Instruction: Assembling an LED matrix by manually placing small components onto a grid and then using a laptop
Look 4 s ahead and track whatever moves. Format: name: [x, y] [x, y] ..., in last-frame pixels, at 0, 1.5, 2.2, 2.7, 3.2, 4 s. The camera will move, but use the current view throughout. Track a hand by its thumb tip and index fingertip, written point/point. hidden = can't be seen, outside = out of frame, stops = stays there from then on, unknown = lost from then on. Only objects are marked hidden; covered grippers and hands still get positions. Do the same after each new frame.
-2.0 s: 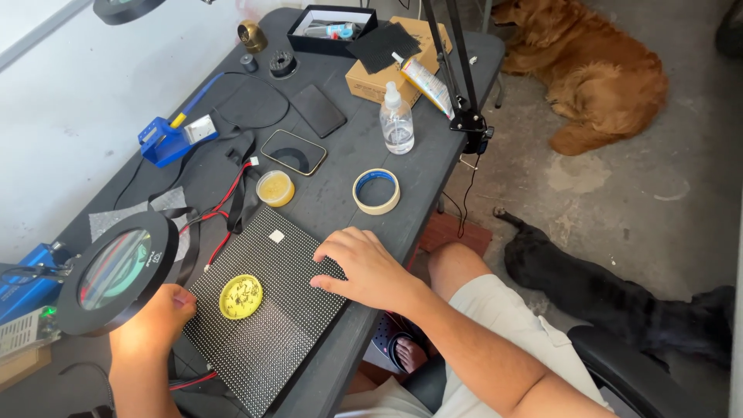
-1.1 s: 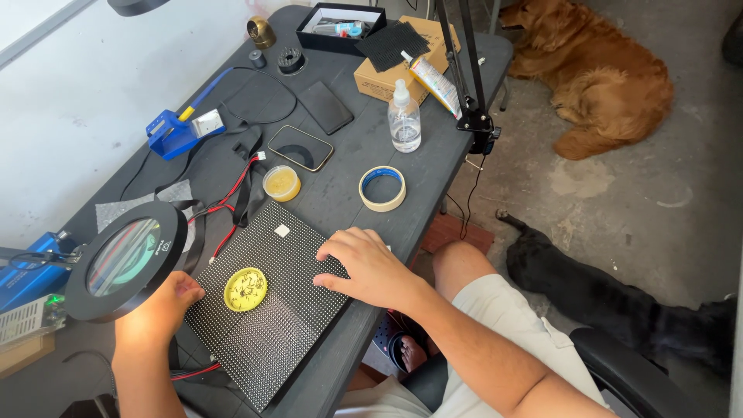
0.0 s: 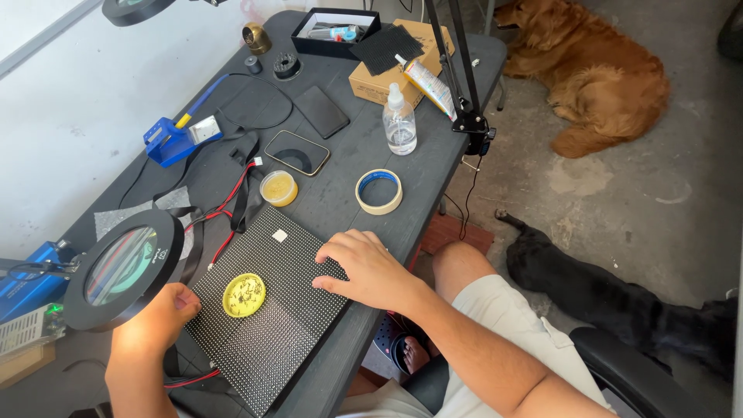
left hand: [192, 306]/[194, 309] [199, 302]/[178, 320] [193, 305]/[177, 315] [194, 302]/[175, 316] [189, 301]/[175, 317] [175, 308]/[172, 314]

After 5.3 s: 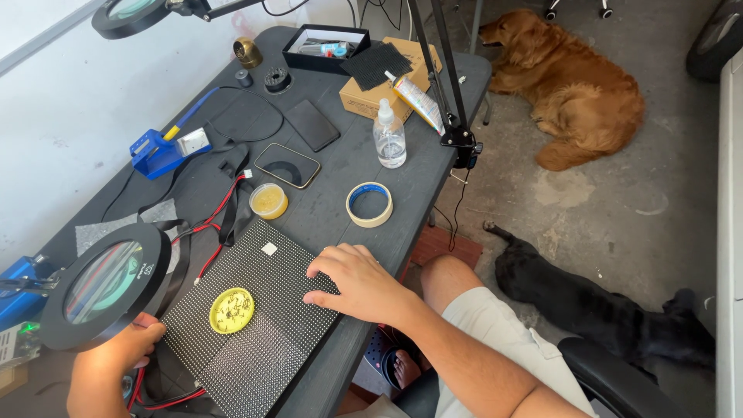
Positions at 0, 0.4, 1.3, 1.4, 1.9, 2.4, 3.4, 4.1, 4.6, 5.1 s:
left hand: [158, 328]/[157, 334] [158, 328]/[147, 332] [151, 332]/[143, 338] [143, 334]/[137, 340] [150, 328]/[147, 333] [162, 323]/[142, 316] [217, 325]/[207, 341] [236, 306]/[234, 307] [313, 304]/[308, 293] [326, 305]/[324, 294]
right hand: [306, 300]/[310, 280] [306, 300]/[311, 277] [309, 297]/[313, 277] [309, 298]/[312, 278] [309, 296]/[314, 277] [309, 298]/[315, 278] [315, 314]/[314, 281] [327, 331]/[326, 299] [329, 323]/[326, 300] [334, 300]/[352, 279]

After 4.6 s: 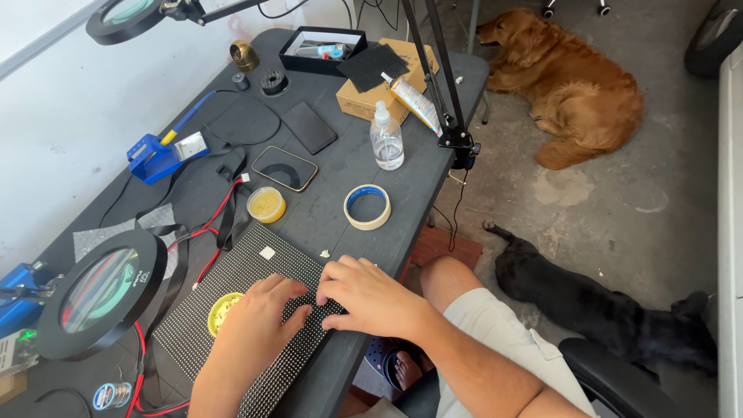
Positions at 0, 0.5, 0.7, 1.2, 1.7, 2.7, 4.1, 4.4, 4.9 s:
left hand: [309, 309]/[305, 297] [323, 309]/[320, 298] [331, 309]/[326, 303] [347, 308]/[336, 290] [353, 310]/[345, 299] [350, 309]/[340, 302] [315, 354]/[301, 353] [283, 332]/[272, 343] [264, 337]/[256, 338]
right hand: [325, 328]/[322, 304] [331, 304]/[349, 282] [333, 301]/[354, 283] [338, 308]/[363, 287] [347, 300]/[363, 289] [345, 300]/[361, 288] [318, 307]/[312, 298] [306, 324]/[296, 314] [310, 330]/[302, 323]

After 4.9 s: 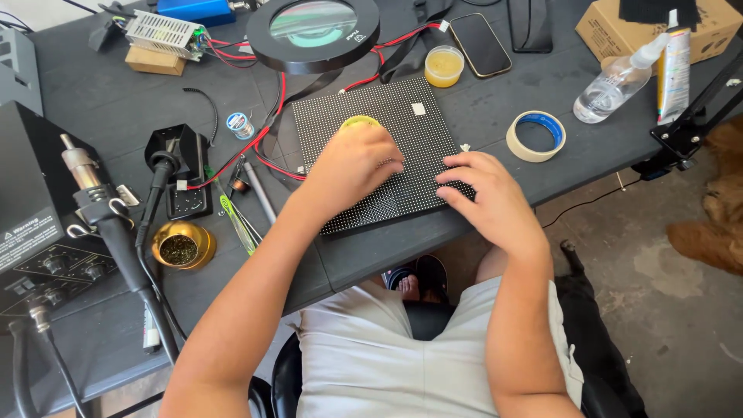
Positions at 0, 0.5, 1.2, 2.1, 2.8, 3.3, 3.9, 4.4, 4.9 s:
left hand: [404, 167]/[397, 164] [435, 203]/[428, 197] [425, 187]/[422, 182] [433, 189]/[428, 183] [435, 189]/[433, 181] [418, 169]/[414, 166] [383, 139]/[380, 140] [381, 144]/[384, 137] [425, 195]/[418, 157]
right hand: [442, 192]/[438, 182] [444, 205]/[445, 199] [445, 205]/[455, 206] [452, 202]/[457, 209] [451, 183]/[455, 187] [424, 166]/[422, 166] [426, 164]/[424, 161] [437, 184]/[434, 164] [439, 171]/[440, 146]

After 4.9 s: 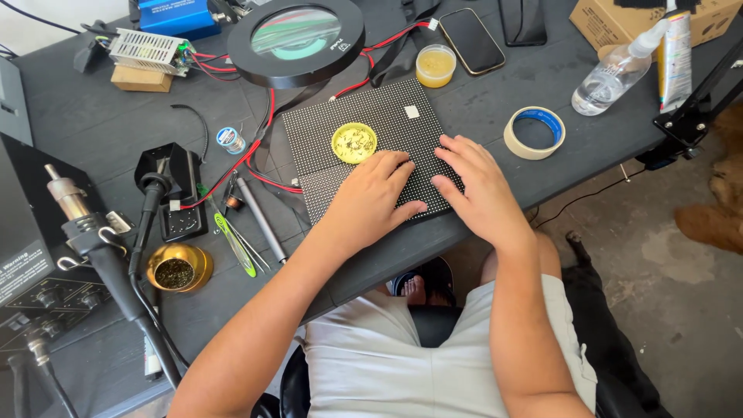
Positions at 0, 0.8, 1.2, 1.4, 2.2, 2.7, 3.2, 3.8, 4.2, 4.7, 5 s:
left hand: [422, 206]/[412, 166] [377, 161]/[382, 155] [379, 153]/[376, 152] [383, 157]/[375, 154] [369, 144]/[362, 142] [349, 129]/[348, 121] [350, 122]/[350, 125] [351, 142]/[350, 139] [408, 190]/[409, 166] [413, 212]/[410, 198] [391, 205]/[387, 202]
right hand: [436, 179]/[434, 153] [424, 146]/[426, 142] [424, 141]/[429, 141] [423, 140]/[430, 141] [439, 135]/[444, 136] [430, 129]/[437, 131] [360, 114]/[357, 121] [420, 148]/[413, 133] [434, 191]/[433, 165] [439, 222]/[436, 198] [402, 249]/[403, 210]

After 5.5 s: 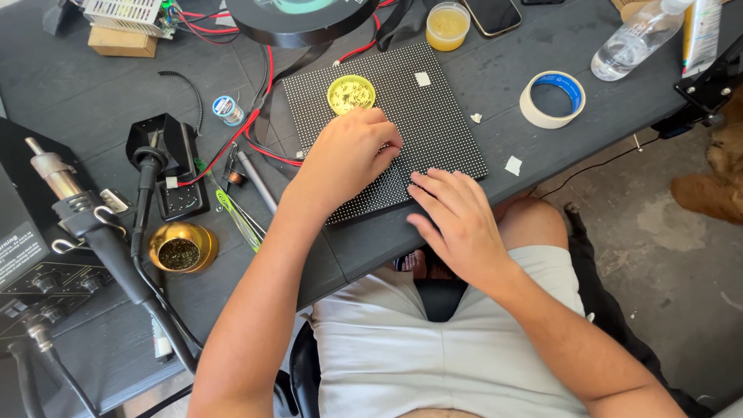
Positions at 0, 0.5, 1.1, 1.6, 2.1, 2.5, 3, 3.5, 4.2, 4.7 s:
black square mesh cover: [432, 156] [432, 156] [432, 156] [432, 156] [432, 156] [432, 156] [434, 155] [440, 132] [498, 90] [525, 58]
left hand: [395, 151]/[389, 149] [352, 105]/[345, 100] [357, 110]/[355, 102] [444, 196]/[441, 154] [448, 186]/[443, 156] [436, 196]/[431, 141] [422, 192]/[417, 130] [401, 167]/[398, 149] [408, 159]/[404, 137] [413, 158]/[408, 138]
right hand: [407, 215]/[408, 187] [415, 180]/[418, 186] [419, 97]/[417, 93] [458, 184]/[458, 152] [459, 180]/[460, 150] [459, 177]/[461, 145] [459, 170]/[461, 138] [473, 142]/[471, 119] [532, 104]/[533, 89] [534, 102]/[530, 95]

